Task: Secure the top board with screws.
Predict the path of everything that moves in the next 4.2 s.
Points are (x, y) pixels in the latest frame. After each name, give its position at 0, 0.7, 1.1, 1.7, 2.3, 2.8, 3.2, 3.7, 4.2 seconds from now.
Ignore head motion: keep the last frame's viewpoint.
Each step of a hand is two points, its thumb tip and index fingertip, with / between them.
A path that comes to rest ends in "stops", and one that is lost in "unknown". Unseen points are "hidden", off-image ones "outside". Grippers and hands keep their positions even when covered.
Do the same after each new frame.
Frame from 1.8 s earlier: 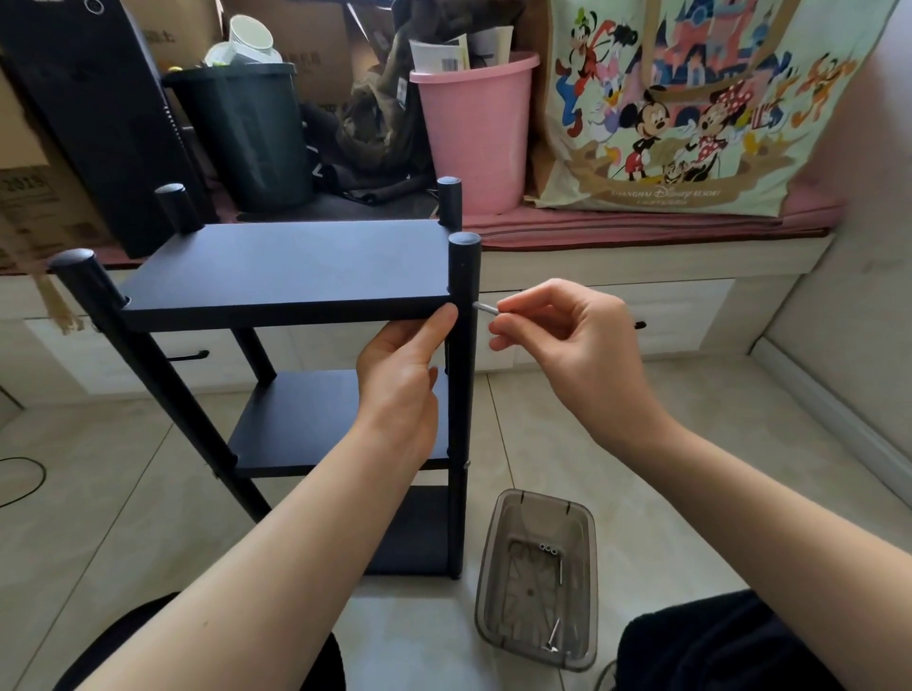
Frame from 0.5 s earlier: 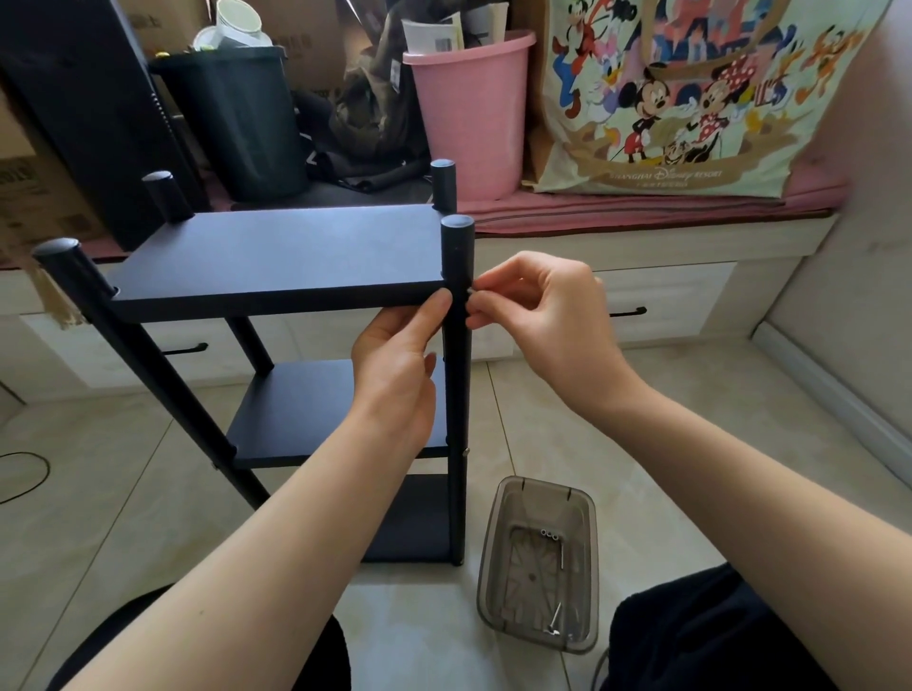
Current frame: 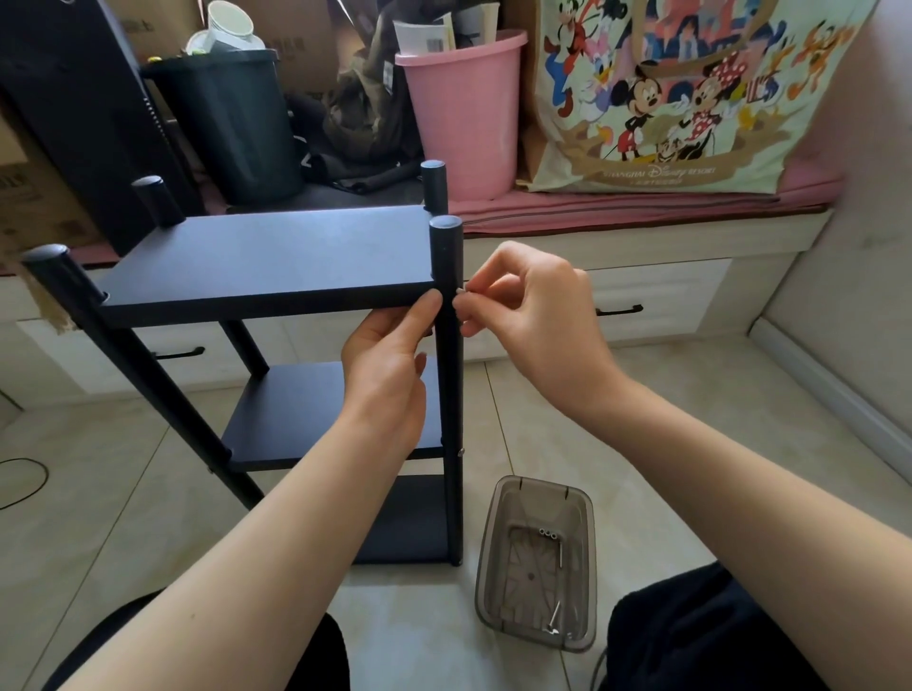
black three-tier shelf rack: (302, 383) (302, 384) (301, 383) (300, 384) (299, 384) (299, 386) (280, 388) (297, 387) (299, 386)
left hand: (432, 298)/(437, 294) (433, 295)/(439, 291) (434, 290)/(436, 287) (431, 292)/(434, 287) (436, 291)/(435, 281) (429, 295)/(430, 285) (417, 315)/(411, 317) (458, 290)/(424, 261) (458, 283)/(419, 241)
right hand: (460, 300)/(474, 299) (465, 296)/(478, 299) (461, 298)/(473, 299) (456, 289)/(478, 290) (468, 297)/(469, 295) (452, 293)/(459, 257) (454, 298)/(437, 247) (456, 292)/(446, 254) (440, 243)/(415, 257)

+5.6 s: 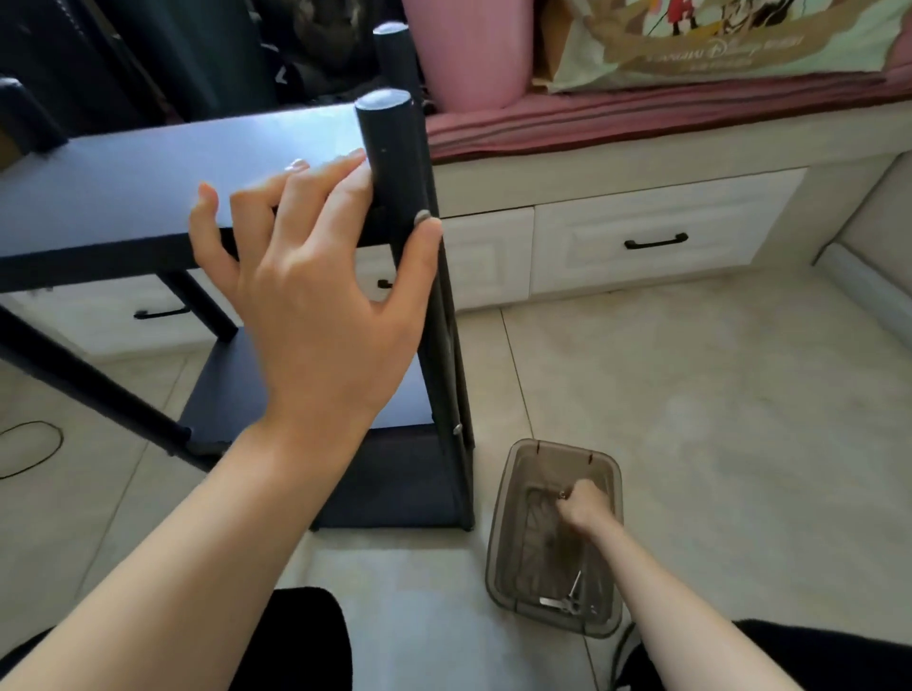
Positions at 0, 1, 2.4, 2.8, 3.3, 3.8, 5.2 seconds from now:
black three-tier shelf rack: (249, 363) (271, 329) (255, 348) (187, 337) (191, 333) (280, 355) (329, 363)
silver screw: (422, 217) (434, 215) (447, 194) (301, 108) (55, 72) (62, 280) (220, 470)
left hand: (420, 204)/(375, 178) (432, 199)/(391, 184) (437, 191)/(394, 158) (283, 94)/(256, 86) (28, 61)/(46, 91) (56, 277)/(52, 288) (227, 475)/(196, 446)
right hand: (560, 504)/(565, 512) (557, 476)/(549, 488) (486, 368)/(464, 381) (445, 314)/(428, 329) (392, 238)/(379, 265) (385, 233)/(382, 263) (279, 397)/(296, 403)

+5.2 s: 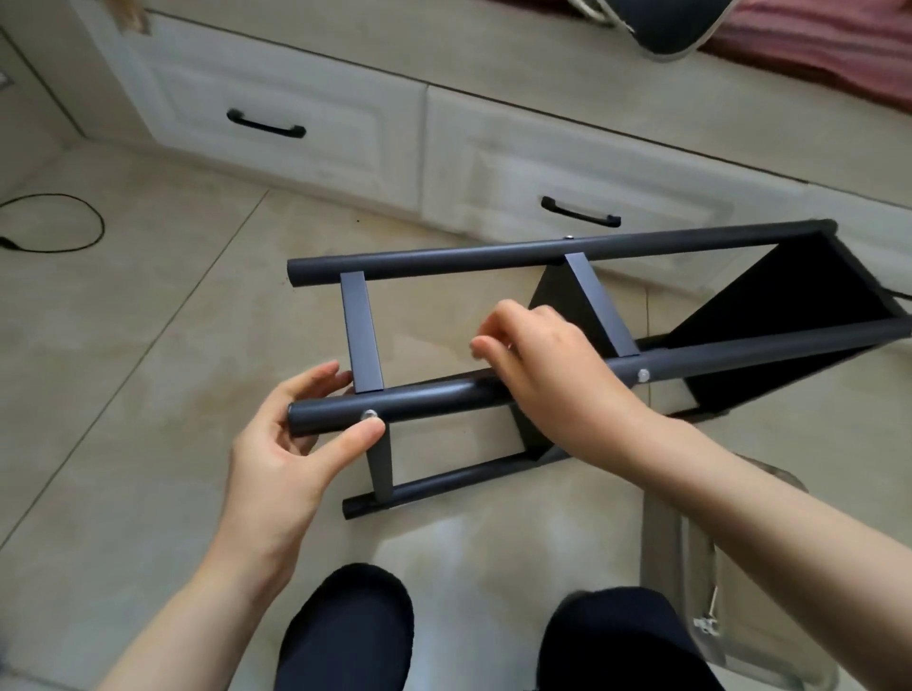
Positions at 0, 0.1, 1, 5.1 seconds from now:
silver screw: (370, 415) (371, 416) (365, 470) hidden
left hand: (386, 431)/(338, 360) (387, 434)/(336, 346) (372, 465)/(368, 371) unknown
right hand: (473, 335)/(482, 348) (430, 336)/(436, 350) (384, 418)/(382, 420) (376, 425)/(392, 432)

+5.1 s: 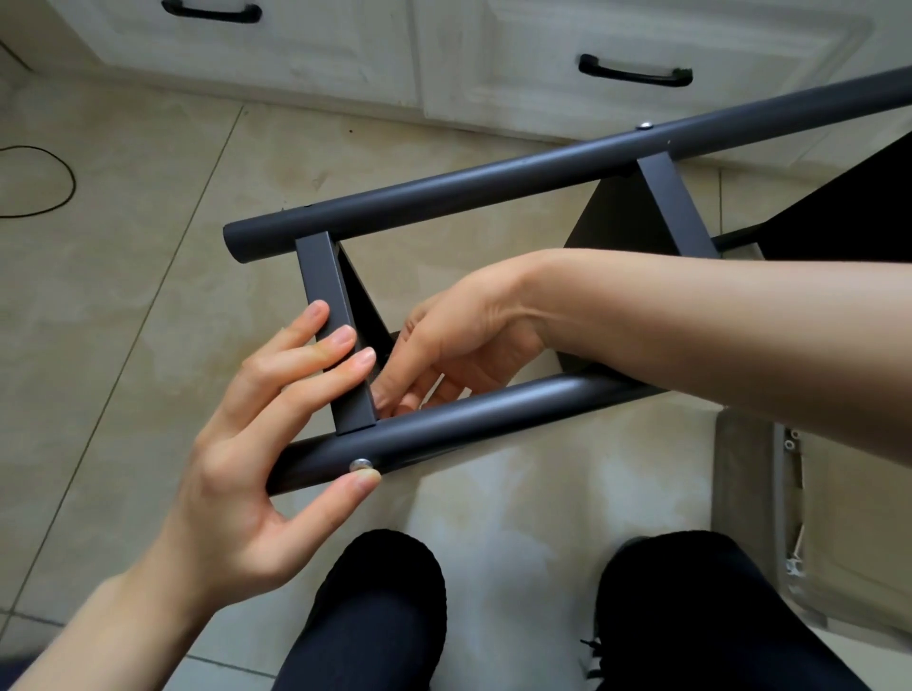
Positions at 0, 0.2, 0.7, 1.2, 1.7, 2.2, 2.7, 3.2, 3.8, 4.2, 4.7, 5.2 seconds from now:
black three-tier shelf rack: (634, 235) (635, 237) (633, 237) (633, 237) (632, 239) (628, 238) (653, 272) (673, 269) (644, 286) hidden hidden hidden
right hand: (378, 398)/(396, 411) (373, 408)/(384, 418) (371, 411)/(386, 421) (374, 410)/(393, 415) (373, 412)/(389, 416) (370, 402)/(378, 422) (439, 405)/(426, 397) (480, 407)/(453, 374) (432, 304)/(402, 260) unknown

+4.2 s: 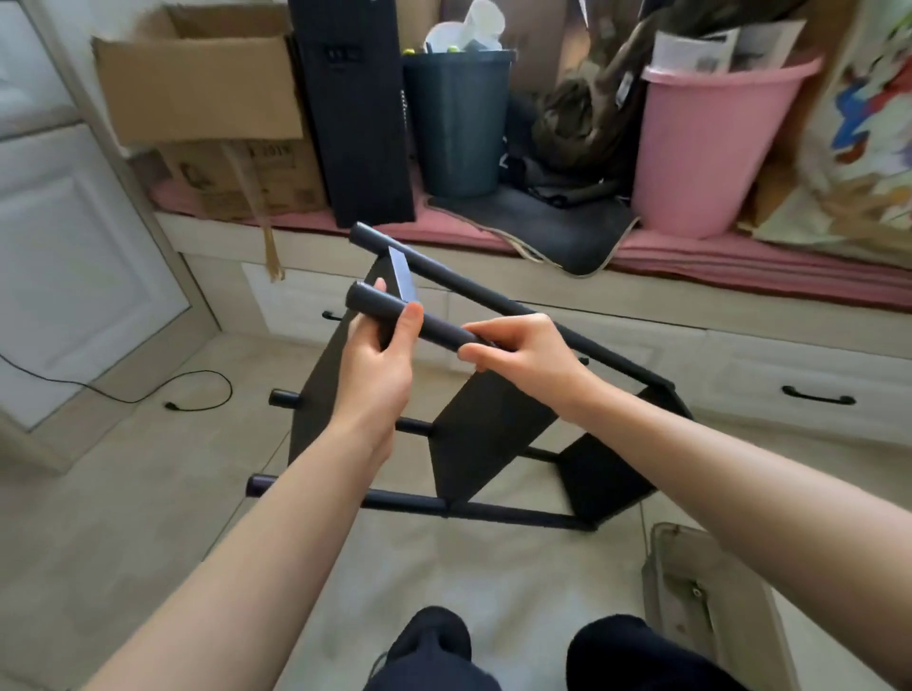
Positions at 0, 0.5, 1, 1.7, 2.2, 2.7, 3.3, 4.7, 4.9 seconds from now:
black three-tier shelf rack: (477, 413) (424, 415) (438, 469) (462, 488) (486, 470) (491, 459) (497, 468) (508, 482) (508, 486)
left hand: (415, 298)/(378, 275) (478, 201)/(471, 228) (536, 322)/(512, 338) (531, 394)/(525, 366) (482, 400)/(482, 332) (412, 370)/(399, 324) (501, 397)/(528, 328) (601, 413)/(554, 339) (596, 407)/(551, 343)
right hand: (459, 348)/(452, 331) (481, 310)/(482, 295) (508, 417)/(501, 399) (573, 362)/(572, 349) (578, 382)/(585, 371) (542, 437)/(562, 415) (540, 433)/(558, 417) (542, 431)/(556, 418) (538, 438)/(555, 414)

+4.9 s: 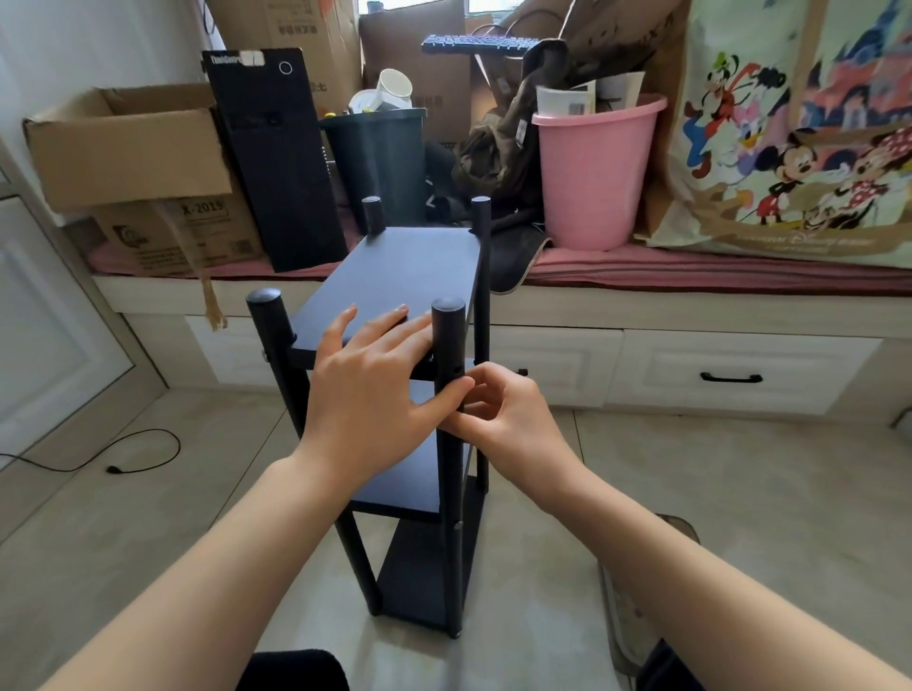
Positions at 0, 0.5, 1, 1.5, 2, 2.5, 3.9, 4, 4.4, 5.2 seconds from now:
black three-tier shelf rack: (406, 459) (406, 461) (423, 458) (432, 455) (433, 456) (428, 464) (437, 453) (438, 454) (427, 468) (432, 449)
silver screw: hidden hidden (675, 645) (675, 645) (675, 645) (675, 645) hidden hidden hidden (535, 380)
translucent gray plastic container: (637, 606) (637, 606) (637, 606) (664, 586) (590, 606) (560, 616) stops
left hand: (467, 376)/(436, 333) (467, 372)/(437, 336) (482, 365)/(453, 333) (504, 360)/(473, 330) (508, 358)/(477, 330) (509, 357)/(479, 329) (507, 356)/(477, 333) (507, 356)/(480, 330) (513, 366)/(476, 324) (451, 372)/(452, 401)
right hand: (427, 412)/(445, 393) (435, 429)/(441, 400) (566, 506)/(567, 505) (602, 608)/(619, 601) (523, 638)/(542, 616) (556, 628)/(561, 628) (562, 652)/(555, 645) (569, 645)/(559, 636) (561, 552)/(555, 554) (556, 382)/(546, 378)

